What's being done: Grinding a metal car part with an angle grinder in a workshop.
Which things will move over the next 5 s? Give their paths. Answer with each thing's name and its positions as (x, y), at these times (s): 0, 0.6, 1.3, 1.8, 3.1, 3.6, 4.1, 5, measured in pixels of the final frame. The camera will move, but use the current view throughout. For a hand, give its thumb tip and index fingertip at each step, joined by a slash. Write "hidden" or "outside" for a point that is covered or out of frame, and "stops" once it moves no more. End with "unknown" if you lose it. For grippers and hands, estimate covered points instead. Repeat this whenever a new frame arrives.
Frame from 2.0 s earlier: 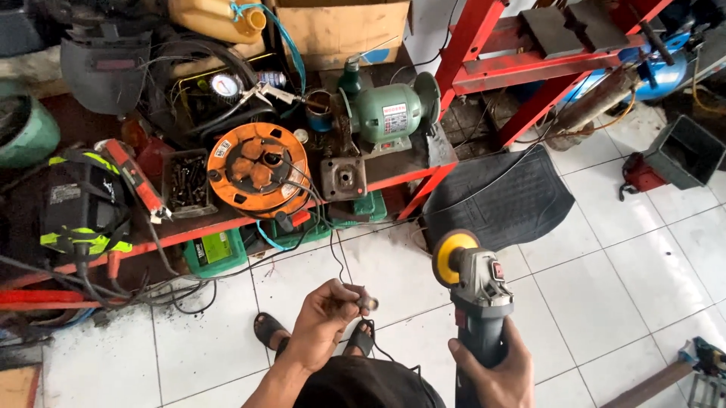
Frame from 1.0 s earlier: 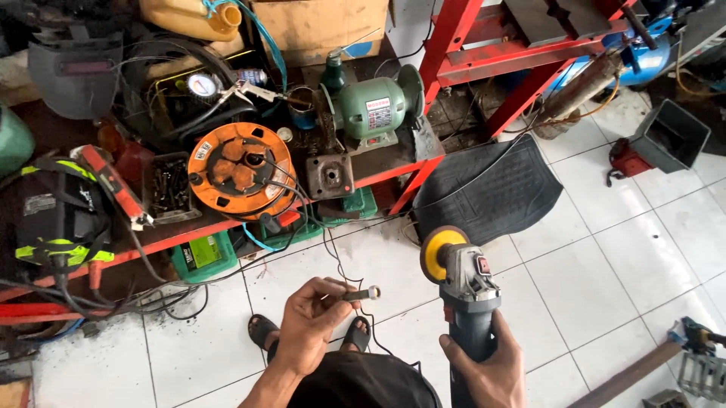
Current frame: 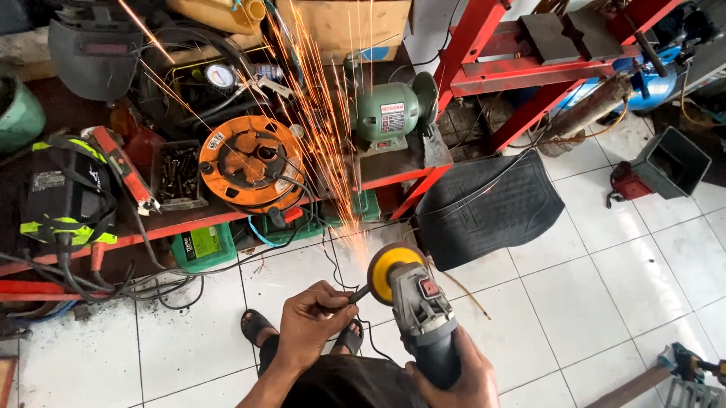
angle grinder with yellow disc: (425, 321) (425, 317) (424, 315) (423, 311) (418, 314) (418, 313) (416, 316) (416, 304)

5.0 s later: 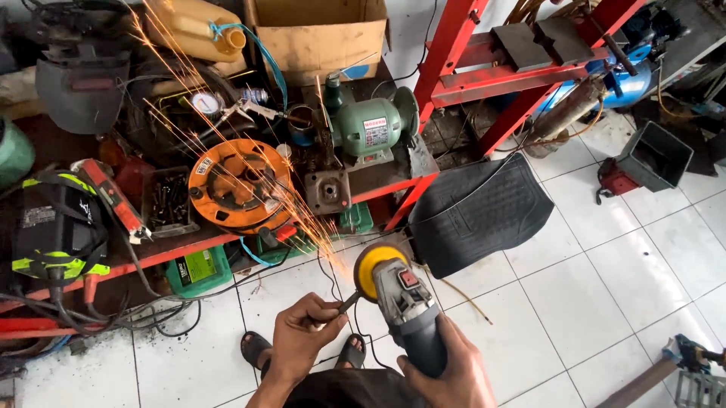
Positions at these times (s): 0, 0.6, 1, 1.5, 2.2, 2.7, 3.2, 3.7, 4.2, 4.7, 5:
angle grinder with yellow disc: (410, 314) (407, 313) (407, 316) (407, 313) (421, 306) (473, 300) (473, 310) (468, 313) (455, 318) (414, 324) (415, 322)
small metal rod with ring end: (349, 301) (347, 301) (346, 301) (345, 298) (348, 293) (345, 316) (349, 341) (345, 310) (352, 304) stops
left hand: (341, 321)/(333, 322) (341, 317)/(331, 317) (341, 316)/(331, 317) (341, 313)/(332, 313) (337, 311)/(330, 311) (334, 321)/(323, 315) (339, 341)/(323, 334) (344, 333)/(336, 317) (344, 330)/(340, 320) (345, 325)/(341, 319) (341, 323)/(339, 316)
right hand: (403, 365)/(423, 309) (401, 363)/(426, 304) (403, 365)/(426, 305) (402, 359)/(424, 304) (408, 351)/(432, 298) (447, 342)/(465, 310) (446, 350)/(466, 316) (443, 350)/(465, 320) (433, 364)/(454, 321) (408, 371)/(422, 321) (406, 368)/(424, 316)

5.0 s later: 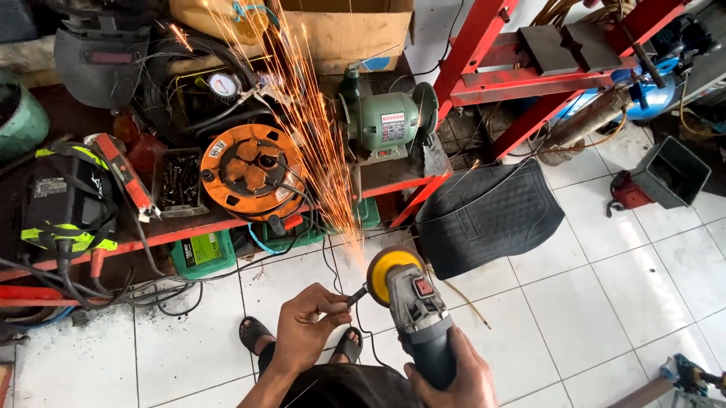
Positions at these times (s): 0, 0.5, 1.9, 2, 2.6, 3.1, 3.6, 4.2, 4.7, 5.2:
left hand: (346, 317)/(345, 310) (348, 319)/(344, 312) (349, 319)/(343, 314) (347, 319)/(342, 313) (344, 316)/(339, 313) (346, 321)/(340, 316) (344, 321)/(340, 317) (349, 322)/(345, 321) (345, 322)/(347, 322) (346, 326)/(338, 326)
right hand: (409, 367)/(431, 316) (410, 370)/(434, 315) (408, 372)/(433, 319) (406, 372)/(435, 317) (407, 374)/(435, 316) (406, 374)/(437, 317) (412, 371)/(437, 319) (412, 379)/(444, 322) (414, 383)/(445, 329) (411, 386)/(437, 330)

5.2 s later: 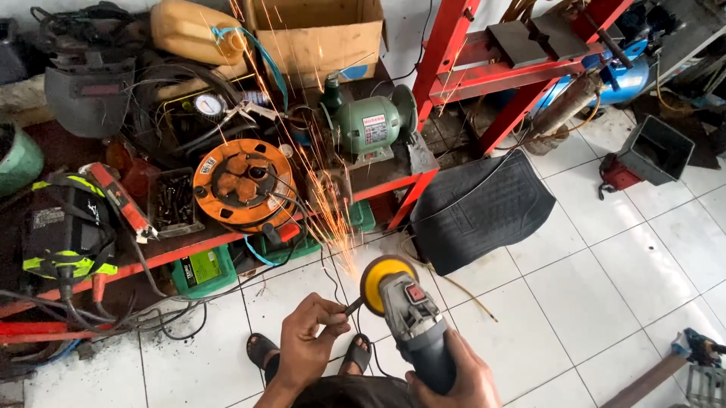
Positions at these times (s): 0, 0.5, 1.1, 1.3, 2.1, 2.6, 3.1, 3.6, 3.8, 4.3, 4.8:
angle grinder with yellow disc: (416, 326) (432, 322) (413, 325) (414, 320) (411, 318) (409, 317) (457, 309) (469, 315) (471, 318) (470, 322) (464, 315)
small metal rod with ring end: (354, 306) (352, 305) (352, 305) (353, 301) (352, 299) (351, 294) (349, 286) (343, 321) (342, 337) (338, 344) (342, 315)
left hand: (344, 324)/(336, 325) (342, 322)/(336, 321) (346, 322)/(338, 319) (346, 320)/(339, 318) (349, 313)/(343, 310) (343, 305)/(339, 307) (336, 303)/(331, 294) (324, 322)/(329, 309) (324, 333)/(326, 322) (321, 342)/(318, 332) (322, 332)/(321, 320)
right hand: (412, 376)/(433, 319) (420, 367)/(441, 323) (409, 373)/(434, 314) (409, 371)/(430, 315) (406, 366)/(431, 308) (405, 363)/(431, 308) (435, 349)/(454, 313) (446, 357)/(464, 319) (446, 357)/(468, 321) (445, 360)/(470, 325) (442, 356)/(466, 320)

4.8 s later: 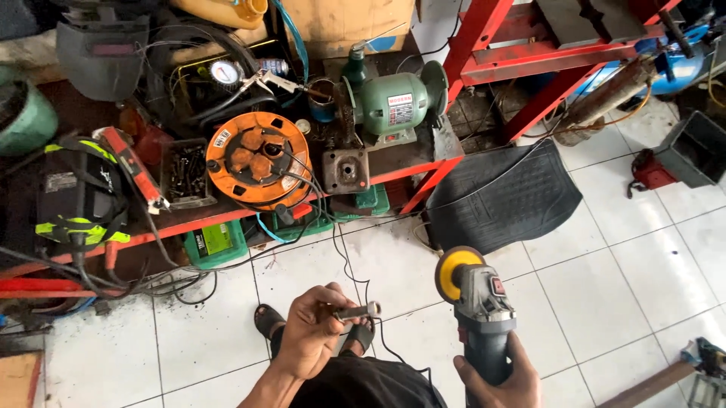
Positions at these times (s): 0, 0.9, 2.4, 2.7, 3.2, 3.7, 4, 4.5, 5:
angle grinder with yellow disc: (484, 317) (428, 313) (431, 317) (430, 320) (429, 325) stops
small metal rod with ring end: (360, 311) (358, 287) (365, 295) (364, 300) (365, 301) (366, 300) (367, 304) (363, 303) (360, 303)
left hand: (338, 327)/(337, 313) (346, 301)/(343, 301) (356, 307)/(348, 308) (353, 309)/(344, 310) (357, 317)/(347, 313) (359, 320)/(348, 316) (360, 322)/(349, 318) (353, 315)/(345, 314) (350, 313)/(338, 315)
right hand: (457, 357)/(485, 321) (417, 362)/(436, 306) (421, 365)/(444, 314) (419, 367)/(451, 313) (421, 373)/(451, 323) (420, 372)/(451, 320) (421, 374)/(451, 315) stops

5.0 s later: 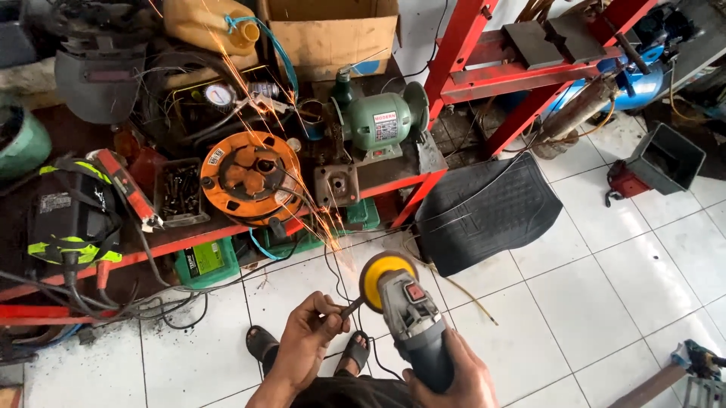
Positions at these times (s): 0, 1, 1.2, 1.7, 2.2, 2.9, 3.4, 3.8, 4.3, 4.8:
angle grinder with yellow disc: (415, 325) (408, 326) (408, 326) (447, 318) (429, 324) (423, 319) (423, 314) stops
small metal rod with ring end: (352, 307) (346, 306) (347, 304) (353, 303) (361, 301) (363, 296) stops
left hand: (342, 317)/(330, 320) (330, 309)/(328, 309) (331, 309)/(335, 306) (341, 321)/(333, 319) (347, 322)/(346, 319) (350, 311)/(352, 310) (350, 309)/(350, 309) (351, 308)/(352, 306) (351, 310)/(344, 307) (351, 310)/(346, 307)
right hand: (410, 373)/(434, 313) (406, 374)/(435, 309) (405, 373)/(434, 306) (427, 363)/(445, 319) (414, 370)/(432, 318) (415, 364)/(442, 316) (414, 356)/(442, 306) stops

